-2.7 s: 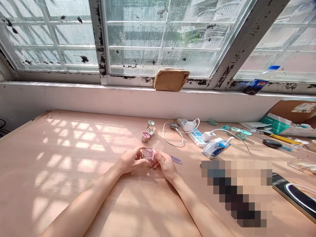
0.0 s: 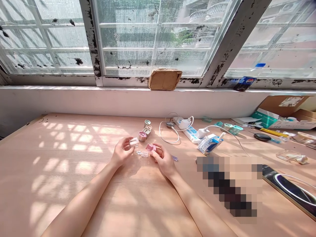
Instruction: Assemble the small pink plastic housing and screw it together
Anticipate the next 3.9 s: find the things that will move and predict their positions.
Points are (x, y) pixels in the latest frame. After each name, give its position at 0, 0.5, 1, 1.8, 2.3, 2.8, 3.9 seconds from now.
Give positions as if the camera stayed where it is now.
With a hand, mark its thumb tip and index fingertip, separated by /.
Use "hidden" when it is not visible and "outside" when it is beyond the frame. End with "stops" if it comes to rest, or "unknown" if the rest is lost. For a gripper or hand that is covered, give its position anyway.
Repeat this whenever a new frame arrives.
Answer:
small pink plastic housing: (150, 147) (152, 149) (154, 152) (140, 167) (135, 169) (137, 167) (139, 159)
left hand: (134, 147)/(133, 139) (131, 148)/(133, 137) (134, 148)/(137, 143) (135, 150)/(139, 151) (134, 149)/(137, 150) (134, 150)/(138, 151) (139, 163)/(145, 156)
right hand: (152, 150)/(152, 145) (149, 152)/(154, 147) (149, 154)/(153, 146) (139, 171)/(142, 169) (140, 174)/(135, 173) (142, 171)/(141, 175) (146, 159)/(143, 159)

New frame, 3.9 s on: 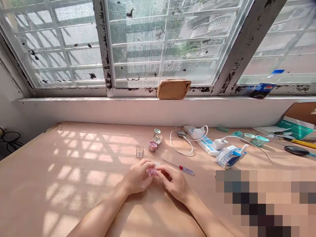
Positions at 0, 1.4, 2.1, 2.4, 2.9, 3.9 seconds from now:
left hand: (151, 176)/(157, 168) (150, 171)/(154, 165) (150, 171)/(154, 165) (150, 173)/(152, 160) (148, 175)/(154, 163) (150, 174)/(155, 163)
right hand: (158, 171)/(155, 171) (161, 167)/(158, 164) (163, 166)/(158, 162) (164, 165)/(159, 162) (162, 169)/(157, 163) (161, 175)/(154, 164)

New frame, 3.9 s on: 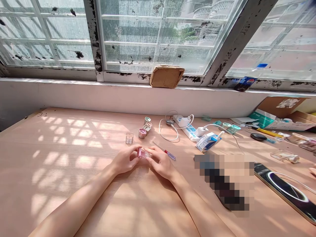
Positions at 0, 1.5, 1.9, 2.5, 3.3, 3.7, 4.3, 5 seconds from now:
left hand: (138, 157)/(143, 148) (140, 158)/(141, 149) (143, 160)/(146, 153) (144, 160)/(145, 154) (143, 159)/(144, 154) (141, 157)/(142, 147) (143, 155)/(145, 148) (144, 154)/(146, 148)
right hand: (148, 157)/(142, 149) (145, 158)/(144, 144) (146, 158)/(146, 141) (144, 159)/(144, 142) (144, 159)/(141, 145) (144, 158)/(140, 149) (147, 156)/(140, 149) (147, 156)/(140, 153)

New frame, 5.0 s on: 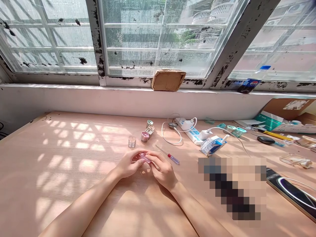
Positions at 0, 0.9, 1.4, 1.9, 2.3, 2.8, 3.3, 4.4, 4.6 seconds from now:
small pink plastic housing: (143, 157) (136, 144) stops
small clear plastic insert: (145, 157) (138, 144) stops
small metal blade: hidden (141, 153) (146, 156) (146, 157) (147, 157) (146, 157) (147, 158) hidden hidden
left hand: (147, 159)/(149, 152) (137, 145)/(136, 141) stops
right hand: (151, 160)/(143, 157) (146, 162)/(142, 154) (149, 158)/(145, 155) (151, 157)/(148, 159) (152, 158)/(149, 159) (150, 157)/(149, 159) (150, 157)/(149, 160) (151, 159)/(150, 162) (152, 160)/(150, 162)

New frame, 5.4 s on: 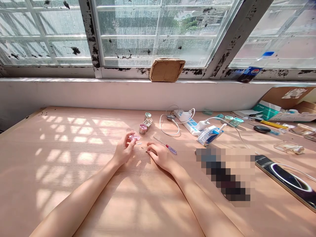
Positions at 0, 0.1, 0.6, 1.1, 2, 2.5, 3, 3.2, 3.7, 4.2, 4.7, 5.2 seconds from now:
small pink plastic housing: (135, 138) (135, 138) (135, 138) (137, 140) (143, 149) (144, 149) (144, 150) (144, 150) (143, 151) (143, 151) (144, 153) (143, 147)
small clear plastic insert: (137, 138) (137, 138) (137, 138) (139, 140) (145, 149) (145, 149) (145, 150) (145, 150) (145, 151) (145, 151) hidden hidden
left hand: (136, 139)/(135, 134) (136, 139)/(135, 135) (136, 139)/(136, 135) (138, 142)/(138, 137) (144, 151)/(144, 145) (143, 151)/(144, 145) (142, 152)/(145, 146) (143, 152)/(145, 146) (140, 153)/(146, 148) (142, 154)/(145, 150) (142, 155)/(147, 155) (141, 151)/(145, 151)

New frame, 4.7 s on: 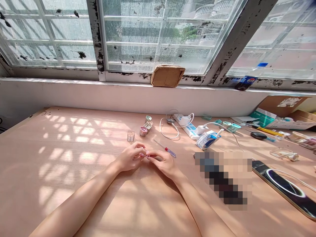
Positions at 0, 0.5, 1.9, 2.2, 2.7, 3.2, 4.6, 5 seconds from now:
small pink plastic housing: (145, 155) (143, 148) (143, 149) (144, 149) (144, 149) (145, 150) (139, 142) (138, 142)
small clear plastic insert: hidden hidden (145, 149) (145, 148) (146, 150) (146, 149) (141, 142) (140, 141)
small metal blade: hidden (146, 150) (146, 148) (146, 148) (146, 150) (146, 149) (141, 142) (140, 141)
left hand: (143, 156)/(147, 156) (142, 152)/(145, 153) (142, 151)/(145, 148) (142, 150)/(145, 148) (142, 152)/(146, 151) (142, 153)/(146, 151) (138, 146)/(137, 139) (138, 145)/(138, 137)
right hand: (148, 157)/(145, 156) (148, 150)/(149, 155) (148, 155)/(147, 150) (148, 155)/(147, 150) (149, 155)/(146, 150) (148, 155)/(144, 151) (150, 152)/(151, 151) (151, 150)/(149, 151)

